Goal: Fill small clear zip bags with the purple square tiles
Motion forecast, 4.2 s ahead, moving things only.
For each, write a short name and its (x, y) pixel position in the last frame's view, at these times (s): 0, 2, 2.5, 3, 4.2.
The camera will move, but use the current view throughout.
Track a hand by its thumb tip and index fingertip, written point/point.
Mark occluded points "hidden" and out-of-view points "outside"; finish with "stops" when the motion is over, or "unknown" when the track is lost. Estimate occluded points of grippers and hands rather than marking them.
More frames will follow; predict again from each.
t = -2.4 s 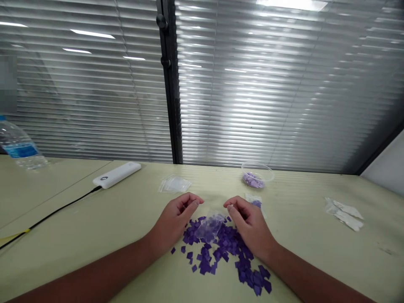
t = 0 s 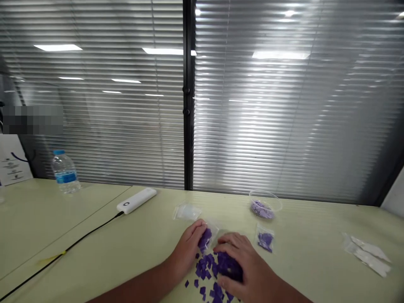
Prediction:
small clear zip bag: (207, 236) (190, 245) (186, 241) (183, 238) (179, 238)
pile of purple square tiles: (216, 271) (231, 271) (225, 266) (225, 269) (221, 275)
left hand: (209, 226)/(206, 234) (196, 231)/(195, 239) (228, 229)/(225, 240) (190, 228)/(191, 235) (190, 225)/(185, 236)
right hand: (221, 279)/(215, 253) (259, 262)/(256, 254) (223, 250)/(219, 243) outside/(206, 302) (211, 292)/(200, 253)

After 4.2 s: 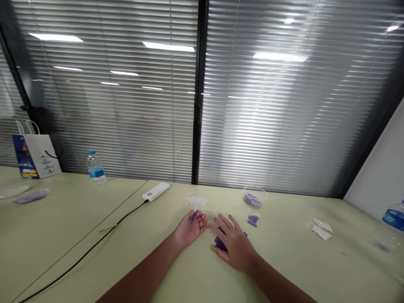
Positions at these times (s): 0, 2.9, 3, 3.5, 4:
small clear zip bag: (193, 217) (195, 234) (196, 232) (203, 226) (212, 222)
left hand: (200, 209)/(197, 216) (194, 218)/(196, 245) (195, 217)/(196, 244) (209, 214)/(209, 226) (218, 219)/(216, 224)

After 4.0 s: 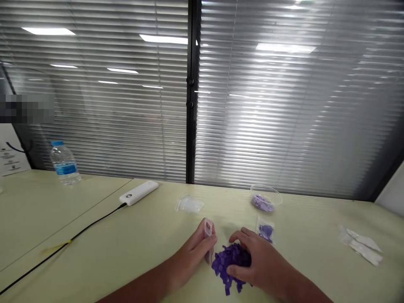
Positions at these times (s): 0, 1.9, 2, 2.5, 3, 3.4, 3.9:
small clear zip bag: (208, 237) hidden (216, 251) (213, 239) (215, 244) (218, 251) (212, 239)
pile of purple square tiles: (231, 264) (238, 264) (238, 264) (233, 262) (242, 264) (242, 264) (233, 264)
right hand: (234, 266)/(230, 246) (231, 244)/(228, 250) (236, 237)/(230, 243) (237, 278)/(231, 256) (236, 247)/(242, 255) (227, 238)/(228, 247) (231, 259)/(234, 262)

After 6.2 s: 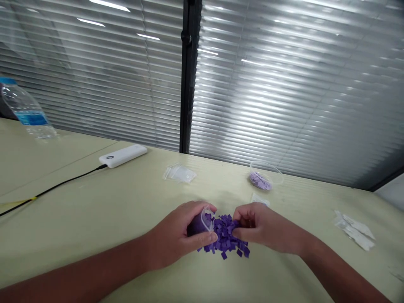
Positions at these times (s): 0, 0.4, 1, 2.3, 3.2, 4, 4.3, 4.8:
small clear zip bag: (201, 222) (202, 227) (200, 230) (201, 236) (200, 247) (200, 242) (201, 235) (196, 209)
pile of purple square tiles: (227, 237) (227, 237) (227, 237) (225, 239) (227, 239) (227, 239) (227, 239) (214, 236)
left hand: (217, 236)/(217, 214) (219, 247)/(211, 231) (219, 248)/(216, 226) (220, 259)/(224, 230) (221, 284)/(217, 249) (220, 274)/(216, 246) (216, 257)/(215, 235) (209, 215)/(207, 207)
right hand: (234, 235)/(239, 239) (211, 225)/(215, 229) (219, 210)/(217, 214) (231, 229)/(213, 214) (219, 225)/(209, 224) (224, 230)/(215, 231) (227, 221)/(216, 220) (226, 238)/(218, 225)

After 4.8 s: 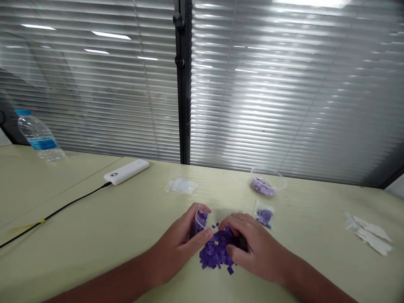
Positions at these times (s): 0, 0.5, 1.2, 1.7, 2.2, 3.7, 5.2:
small clear zip bag: (200, 221) (202, 232) (207, 247) (207, 247) (206, 240) (205, 242) (215, 227)
pile of purple square tiles: (219, 249) (228, 255) stops
left hand: (213, 227)/(211, 218) (219, 242)/(215, 231) (225, 272)/(221, 246) (225, 269)/(220, 246) (224, 257)/(221, 242) (219, 256)/(215, 241) (220, 241)/(219, 239)
right hand: (232, 250)/(223, 237) (228, 244)/(231, 244) (217, 246)/(222, 248) (216, 241)/(217, 241) (229, 236)/(218, 236) (221, 254)/(213, 245) (232, 235)/(223, 224)

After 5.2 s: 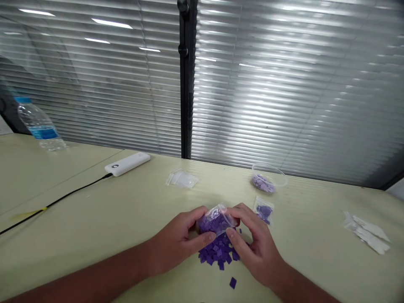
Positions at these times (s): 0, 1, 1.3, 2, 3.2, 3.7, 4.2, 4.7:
small clear zip bag: (215, 221) (213, 222) (213, 222) (213, 220) (210, 219) (212, 220) (196, 197) (197, 198)
left hand: (219, 234)/(217, 232) (219, 235)/(215, 234) (218, 234)/(216, 233) (218, 233)/(215, 230) (210, 225)/(209, 231) (215, 228)/(214, 229) (197, 199)/(198, 203) (199, 197)/(198, 199)
right hand: (231, 228)/(223, 217) (228, 228)/(228, 239) (232, 225)/(234, 232) (233, 226)/(231, 223) (229, 214)/(230, 222) (230, 215)/(224, 214) (205, 279)/(197, 249) (194, 265)/(187, 259)

